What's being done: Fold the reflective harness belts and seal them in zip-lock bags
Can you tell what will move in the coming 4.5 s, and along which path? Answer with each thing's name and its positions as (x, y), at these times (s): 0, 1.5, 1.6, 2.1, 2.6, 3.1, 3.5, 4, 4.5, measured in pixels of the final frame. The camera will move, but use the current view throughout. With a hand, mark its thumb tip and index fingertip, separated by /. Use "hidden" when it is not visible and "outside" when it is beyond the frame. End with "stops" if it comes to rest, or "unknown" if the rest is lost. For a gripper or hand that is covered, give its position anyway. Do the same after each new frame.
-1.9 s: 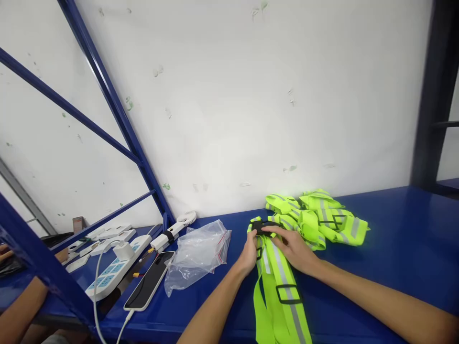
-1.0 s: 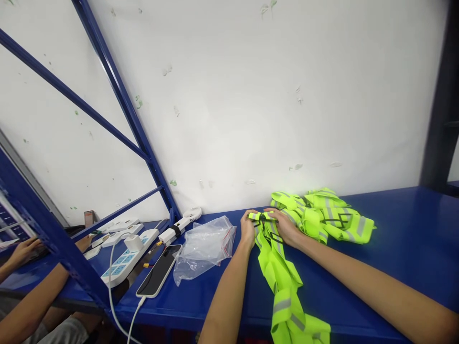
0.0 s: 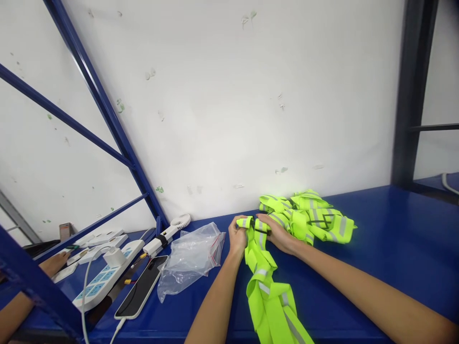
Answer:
neon reflective harness belt: (264, 272) (264, 246) (266, 244) (259, 243) (258, 231) (255, 231) (257, 230) stops
left hand: (248, 226)/(246, 219) (247, 219)/(248, 214) (249, 222)/(248, 214) (250, 227)/(246, 215) (241, 214)/(255, 213) (244, 215)/(255, 215) (252, 224)/(245, 211) (253, 235)/(237, 206) (244, 227)/(240, 203)
right hand: (259, 218)/(255, 215) (260, 218)/(265, 201) (261, 221)/(263, 206) (263, 211)/(261, 214) (263, 221)/(260, 201) (262, 229)/(252, 221) (262, 220)/(262, 203) (257, 226)/(254, 222) (256, 225)/(259, 216)

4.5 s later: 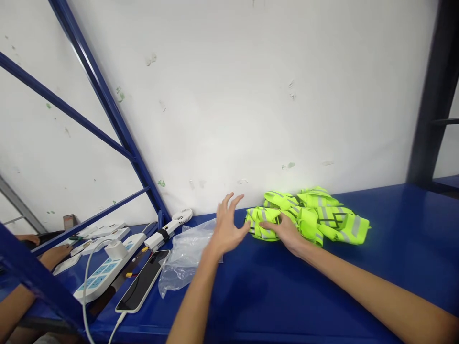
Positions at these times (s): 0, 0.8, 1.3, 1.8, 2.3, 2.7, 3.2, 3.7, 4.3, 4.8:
clear zip-lock bag: (192, 245) (232, 218) (229, 224) (226, 224) (230, 225) (232, 226) (233, 226) (235, 225) (239, 221) (239, 225)
left hand: (249, 224)/(244, 199) (247, 230)/(240, 202) (253, 239)/(245, 207) (255, 241)/(244, 207) (260, 249)/(249, 211) (266, 253)/(252, 212) (271, 250)/(256, 212) (274, 247)/(260, 212) (260, 237)/(250, 206) (268, 241)/(249, 210)
right hand: (261, 222)/(264, 213) (264, 212)/(269, 205) (260, 219)/(265, 211) (260, 220)/(265, 215) (258, 224)/(265, 219) (259, 224)/(265, 217) (262, 218)/(264, 218) (262, 220)/(263, 218) (258, 222)/(257, 203) (261, 219)/(254, 206)

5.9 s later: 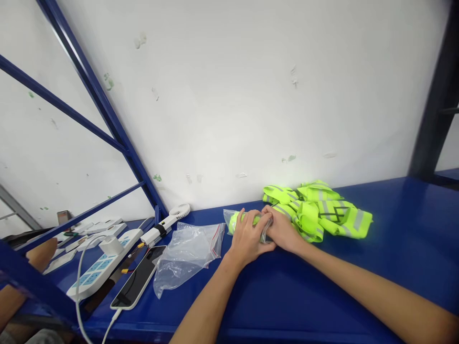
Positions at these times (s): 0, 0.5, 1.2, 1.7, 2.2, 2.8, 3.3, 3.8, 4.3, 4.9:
neon reflective harness belt: (244, 223) (246, 222) (257, 224) (249, 227) (246, 227) stops
clear zip-lock bag: (245, 223) (249, 226) (257, 226) (252, 228) (250, 228) stops
left hand: (273, 241)/(272, 215) (278, 251)/(278, 219) (260, 217)/(262, 210) (267, 214)/(272, 213) (264, 211)/(267, 213) (265, 213)/(266, 215) (263, 213)/(266, 216) (264, 213)/(266, 217) (270, 220)/(269, 220) (265, 214)/(267, 219)
right hand: (265, 226)/(264, 220) (266, 228)/(266, 227) (273, 236)/(268, 209) (270, 226)/(272, 239) (269, 225)/(269, 222) (269, 227)/(265, 230) (269, 228)/(267, 229) (270, 227)/(269, 232) (271, 223)/(271, 228) (268, 223)/(270, 230)

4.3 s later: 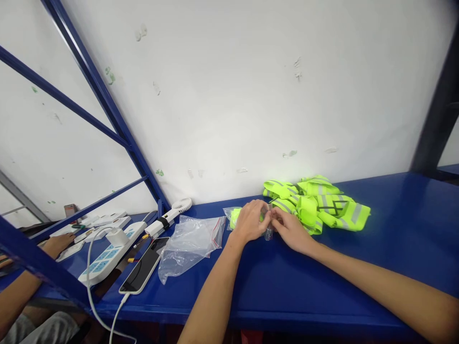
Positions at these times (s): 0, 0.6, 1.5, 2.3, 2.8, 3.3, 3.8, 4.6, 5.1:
left hand: (269, 212)/(268, 212) (265, 207)/(267, 212) (253, 201)/(257, 203) (260, 205)/(262, 209) (257, 203)/(260, 207) (256, 202)/(258, 206) (257, 203)/(259, 208) (246, 196)/(249, 201) (255, 200)/(257, 203)
right hand: (270, 216)/(270, 221) (268, 216)/(269, 222) (272, 228)/(264, 225) (268, 236)/(265, 227) (266, 233)/(263, 224) (272, 234)/(271, 232) (271, 233)/(270, 239) (269, 226)/(269, 229) (266, 220)/(266, 222)

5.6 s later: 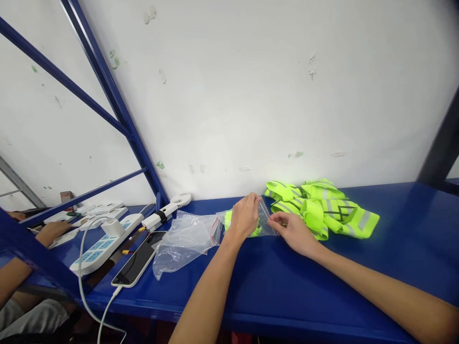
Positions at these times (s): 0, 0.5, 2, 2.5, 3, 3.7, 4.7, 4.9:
neon reflective harness belt: (241, 223) (243, 222) (222, 185) (202, 203) stops
clear zip-lock bag: (247, 221) (248, 220) (225, 184) (205, 203) stops
neon reflective harness belt: (310, 216) (310, 216) (310, 216) (310, 216) (295, 231) (285, 254) (284, 263) (281, 264)
left hand: (259, 199)/(259, 203) (257, 198)/(259, 205) (214, 198)/(213, 191) (223, 205)/(224, 208) (259, 220)/(262, 214) (253, 212)/(249, 199) (253, 208)/(257, 210) (258, 213)/(263, 218)
right hand: (267, 221)/(269, 226) (268, 218)/(268, 223) (244, 176)/(240, 181) (269, 182)/(271, 181) (288, 218)/(294, 217) (280, 222)/(267, 203) (276, 213)/(269, 211) (275, 216)/(271, 206)

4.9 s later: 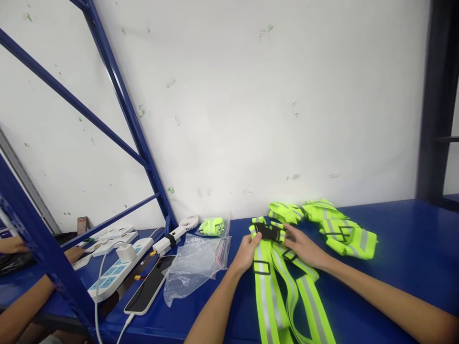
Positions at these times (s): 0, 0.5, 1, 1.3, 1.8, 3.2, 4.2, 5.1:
neon reflective harness belt: (283, 280) (285, 281) (286, 285) (283, 278) (283, 277) (274, 286) (291, 272) (273, 252)
left hand: (262, 233)/(268, 239) (271, 242)/(269, 230) (271, 245)/(257, 221) (270, 239)/(267, 231) (272, 241)/(267, 231) (265, 237)/(260, 227) (270, 240)/(267, 228) (256, 231)/(254, 219)
right hand: (279, 237)/(275, 227) (279, 238)/(270, 230) (279, 241)/(272, 235) (276, 238)/(273, 227) (280, 239)/(271, 229) (277, 231)/(269, 233) (281, 233)/(276, 219) (277, 237)/(273, 216)

